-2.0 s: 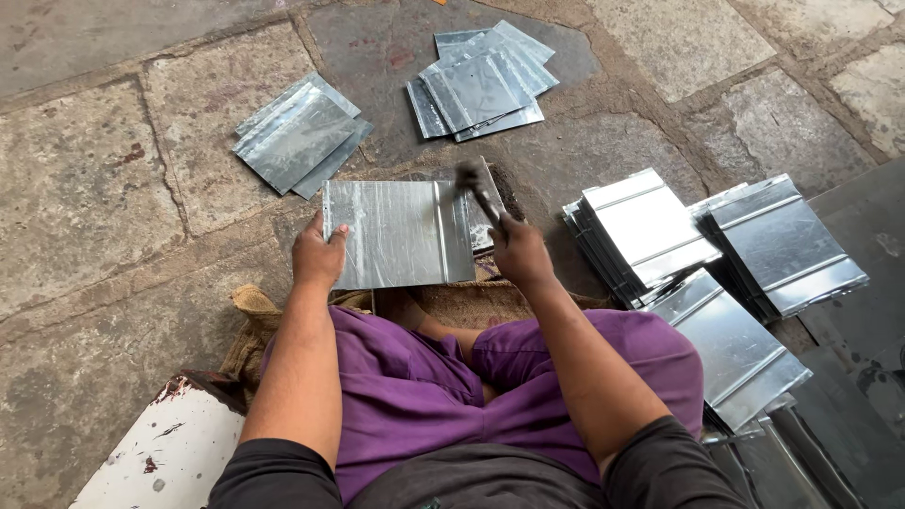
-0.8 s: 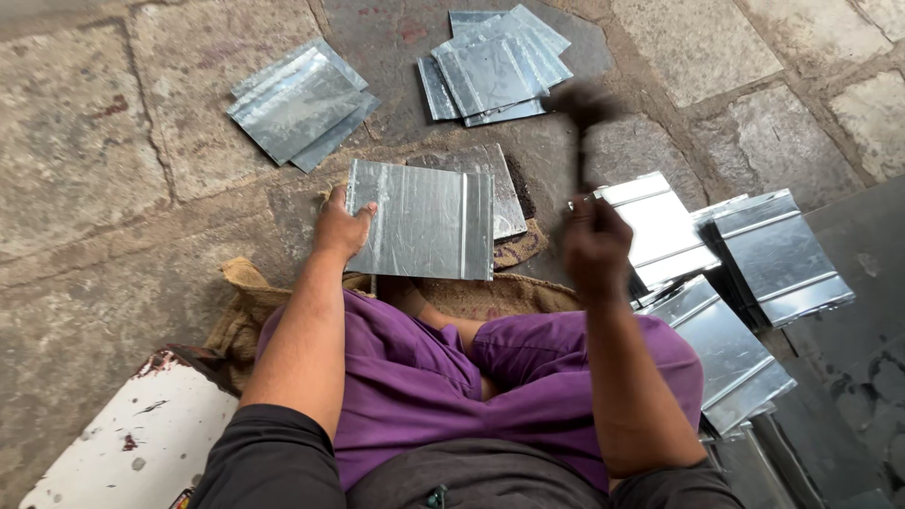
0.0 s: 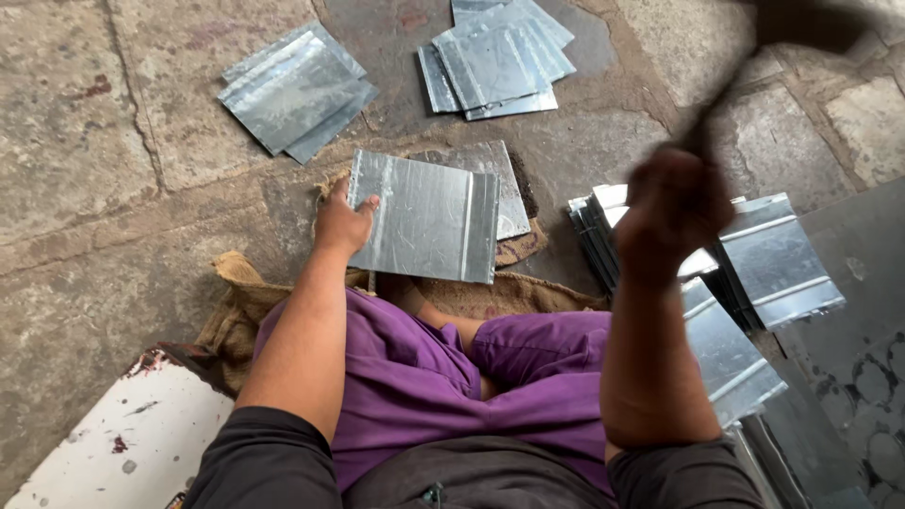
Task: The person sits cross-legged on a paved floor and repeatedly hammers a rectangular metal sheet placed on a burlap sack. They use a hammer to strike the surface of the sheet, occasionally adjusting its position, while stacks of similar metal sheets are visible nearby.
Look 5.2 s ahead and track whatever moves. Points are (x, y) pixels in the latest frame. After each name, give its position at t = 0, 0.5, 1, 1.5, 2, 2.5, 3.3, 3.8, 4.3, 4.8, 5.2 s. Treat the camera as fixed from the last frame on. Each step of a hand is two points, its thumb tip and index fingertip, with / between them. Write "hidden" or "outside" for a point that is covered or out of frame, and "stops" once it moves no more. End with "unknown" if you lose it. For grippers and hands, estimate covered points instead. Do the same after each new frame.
ridged metal sheet: (423, 218) (424, 222) (423, 222) (427, 216) (427, 218) (429, 219) (435, 217) (435, 210) (435, 209) (433, 204) (432, 201)
hammer: (735, 78) (552, 128) (510, 184) (547, 183) (768, 193) (778, 103) (686, 222) (805, 144) (633, 125) (537, 177) (567, 199)
left hand: (376, 197)/(342, 176) (375, 199)/(345, 178) (373, 203)/(344, 181) (376, 200)/(348, 179) (377, 198)/(345, 182) (376, 199)/(355, 186) (381, 196)/(367, 189) (380, 188)/(354, 178) (380, 190)/(367, 185) (375, 189)/(364, 188) (374, 185)/(355, 179)
right hand: (656, 164)/(642, 160) (563, 183)/(561, 170) (520, 211)/(523, 206) (538, 221)/(540, 209) (609, 217)/(611, 192) (685, 178)/(681, 157) (629, 243)/(622, 232) (689, 209)/(722, 169) (611, 201)/(609, 207) (546, 230)/(553, 214) (544, 245)/(559, 216)

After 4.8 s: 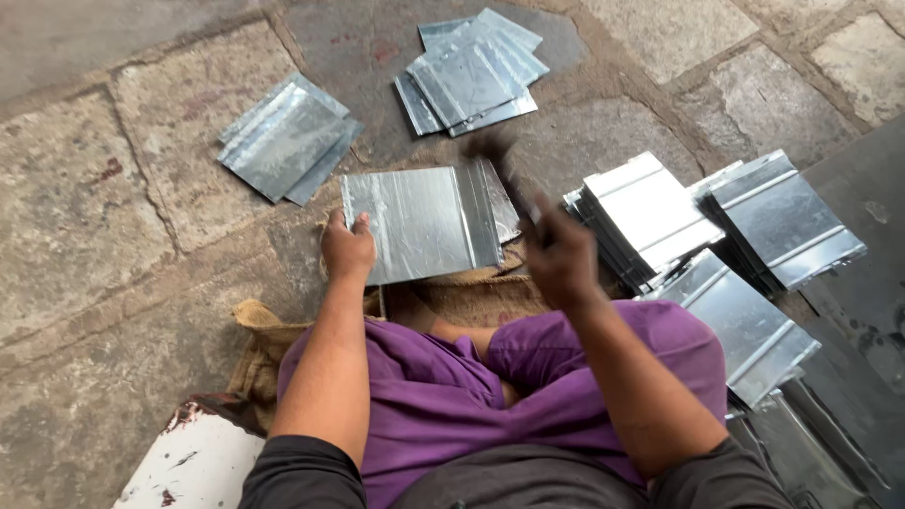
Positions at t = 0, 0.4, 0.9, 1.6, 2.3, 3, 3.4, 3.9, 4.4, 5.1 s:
ridged metal sheet: (421, 223) (421, 221) (417, 220) (412, 216) (412, 219) (409, 217) (409, 212) stops
hammer: (512, 184) (541, 200) (740, 186) (542, 202) (490, 228) (506, 195) (571, 213) (758, 213) (665, 130) (753, 214)
left hand: (363, 217)/(354, 217) (363, 213)/(345, 210) (357, 210)/(339, 206) (350, 209)/(334, 207) (350, 214)/(342, 215) (345, 209)/(328, 208) (349, 208)/(344, 210) (348, 211)/(337, 213) stops
right hand: (529, 233)/(534, 216) (526, 248)/(536, 217) (577, 224)/(589, 193) (528, 248)/(534, 224) (508, 256)/(510, 239) (516, 240)/(524, 225) (547, 246)/(544, 230) (620, 228)/(611, 219) (602, 230)/(626, 194) (618, 244)/(619, 231)

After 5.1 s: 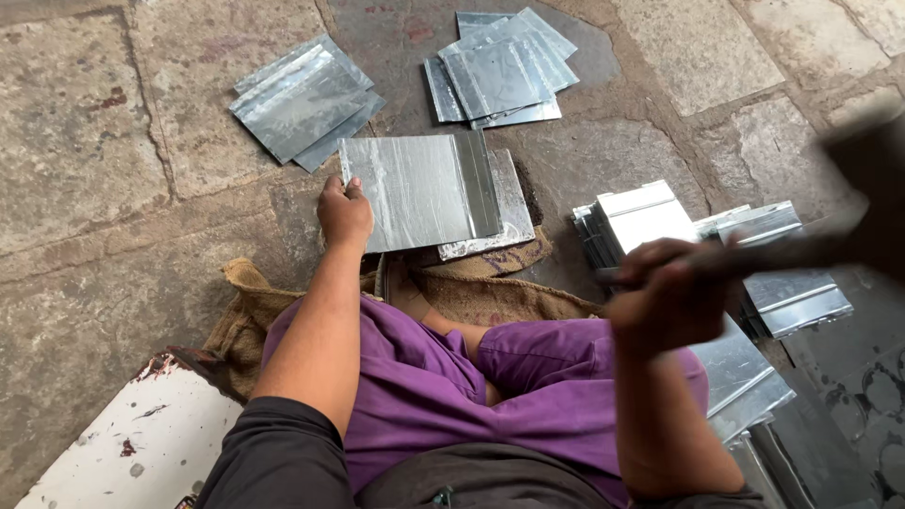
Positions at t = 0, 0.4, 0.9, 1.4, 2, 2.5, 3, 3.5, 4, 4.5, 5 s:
ridged metal sheet: (419, 191) (417, 187) (417, 185) (415, 185) (418, 182) (419, 180) (418, 182) (418, 181) (421, 191) (438, 210) (437, 218)
hammer: (785, 252) (560, 178) (519, 211) (499, 244) (503, 248) (575, 238) (518, 247) (518, 224) (506, 232) (526, 170) (516, 177)
left hand: (354, 177)/(347, 179) (350, 174)/(347, 183) (370, 178)/(354, 176) (369, 177)/(351, 173) (369, 175)/(351, 169) (368, 173)/(349, 170) (369, 175)/(340, 170) (369, 175)/(344, 169) (375, 179)/(363, 170) (389, 196)/(367, 181) (384, 199)/(360, 194)
right hand: (643, 260)/(646, 247) (565, 242)/(569, 248) (531, 256)/(534, 246) (533, 263)/(535, 250) (526, 275)/(526, 261) (562, 277)/(558, 261) (529, 283)/(533, 263) (529, 258)/(531, 244) (520, 262)/(521, 248) (536, 208)/(540, 189) (529, 211)/(535, 198)

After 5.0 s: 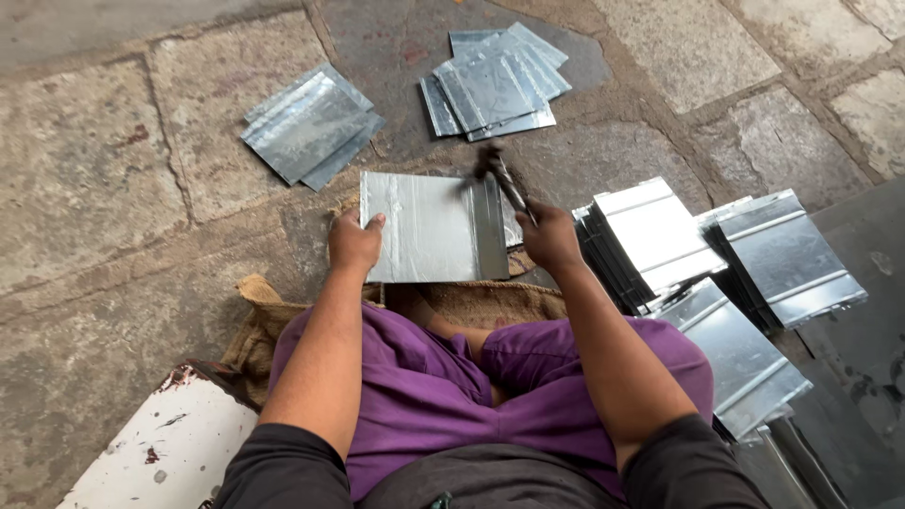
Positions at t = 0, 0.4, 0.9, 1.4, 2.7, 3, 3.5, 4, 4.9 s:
ridged metal sheet: (433, 228) (444, 174) (439, 220) (408, 196) (421, 198) (424, 195) (427, 202) (423, 200) (425, 208)
hammer: (506, 184) (579, 183) (610, 188) (700, 202) (775, 236) (510, 229) (539, 231) (700, 259) (525, 210)
left hand: (380, 213)/(358, 210) (373, 196)/(377, 194) (392, 214)/(362, 217) (372, 198)/(329, 209) (386, 196)/(345, 205) (389, 195)/(345, 202) (391, 195)/(352, 203) (388, 199)/(350, 208) (383, 199)/(345, 205)
right hand: (521, 216)/(526, 203) (577, 216)/(570, 218) (585, 215)/(583, 218) (636, 248)/(652, 218) (663, 253)/(662, 216) (523, 258)/(524, 249) (565, 258)/(573, 233) (613, 258)/(598, 233) (536, 247)/(531, 242)

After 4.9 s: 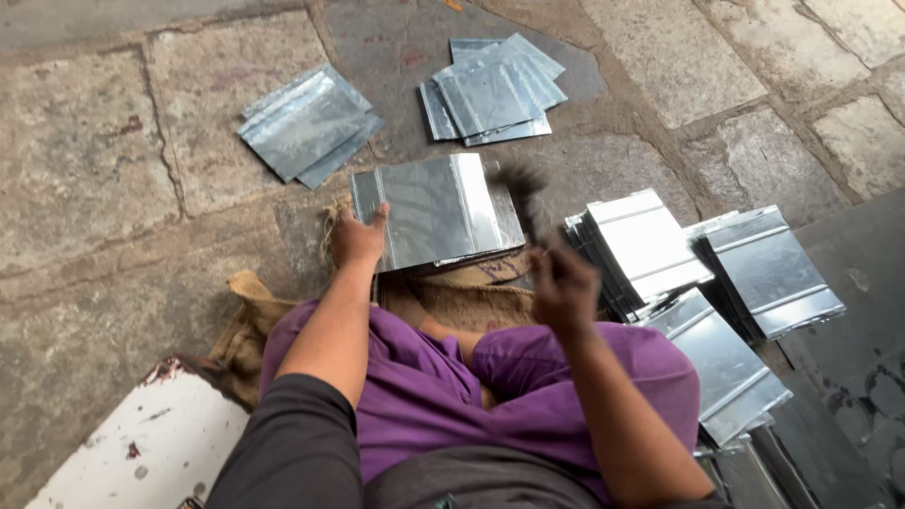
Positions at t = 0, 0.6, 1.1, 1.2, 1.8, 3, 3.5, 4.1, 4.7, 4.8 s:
hammer: (530, 215) (523, 213) (495, 239) (537, 198) (528, 212) (521, 203) (495, 231) (492, 224) (507, 208) (518, 198)
left hand: (387, 200)/(348, 205) (384, 201)/(350, 205) (387, 203)/(349, 203) (387, 202)/(348, 202) (387, 204)/(354, 202) (385, 209)/(347, 205) (382, 211)/(352, 202) (383, 211)/(356, 204) (397, 216)/(341, 202) (395, 216)/(340, 198)
right hand: (541, 252)/(536, 246) (533, 254)/(531, 247) (518, 260)/(515, 251) (545, 242)/(543, 244) (537, 250)/(536, 253) (525, 244)/(531, 226) (508, 254)/(512, 238) (516, 246)/(516, 226) (512, 248)/(511, 232) (523, 235)/(530, 216)

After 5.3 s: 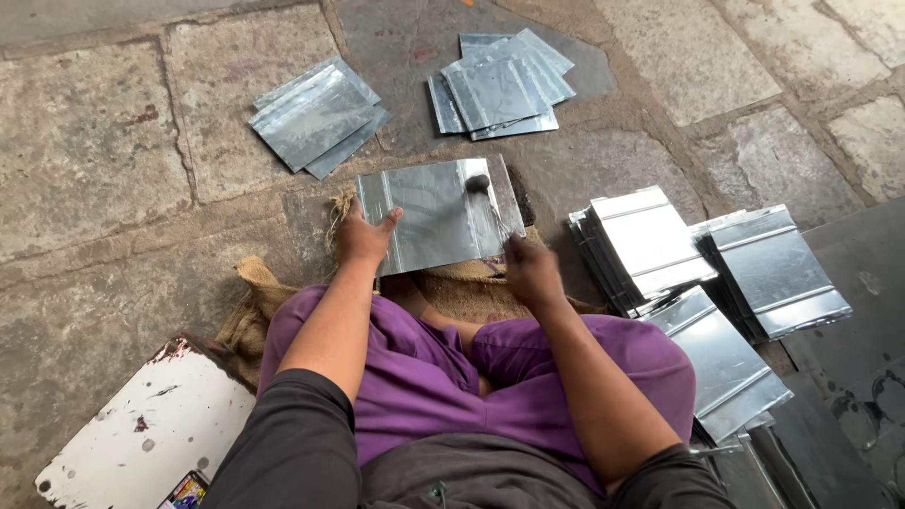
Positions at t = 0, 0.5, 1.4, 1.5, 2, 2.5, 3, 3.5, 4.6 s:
ridged metal sheet: (431, 215) (434, 219) (434, 220) (436, 219) (435, 227) (435, 228) (438, 229) (442, 234) (436, 221)
hammer: (492, 211) (618, 203) (526, 163) (591, 147) (585, 142) (534, 154) (519, 170) (519, 176) (525, 206)
left hand: (404, 213)/(352, 197) (406, 215)/(353, 198) (403, 216)/(356, 199) (406, 217)/(355, 198) (403, 216)/(356, 202) (404, 221)/(359, 205) (405, 219)/(359, 203) (406, 222)/(371, 210) (396, 208)/(361, 210)
right hand: (523, 237)/(519, 231) (574, 235)/(568, 219) (540, 217)/(548, 196) (571, 216)/(581, 185) (568, 202)/(563, 193) (540, 205)/(542, 199) (527, 218)/(529, 216) (521, 222)/(524, 209) (528, 245)/(531, 227)

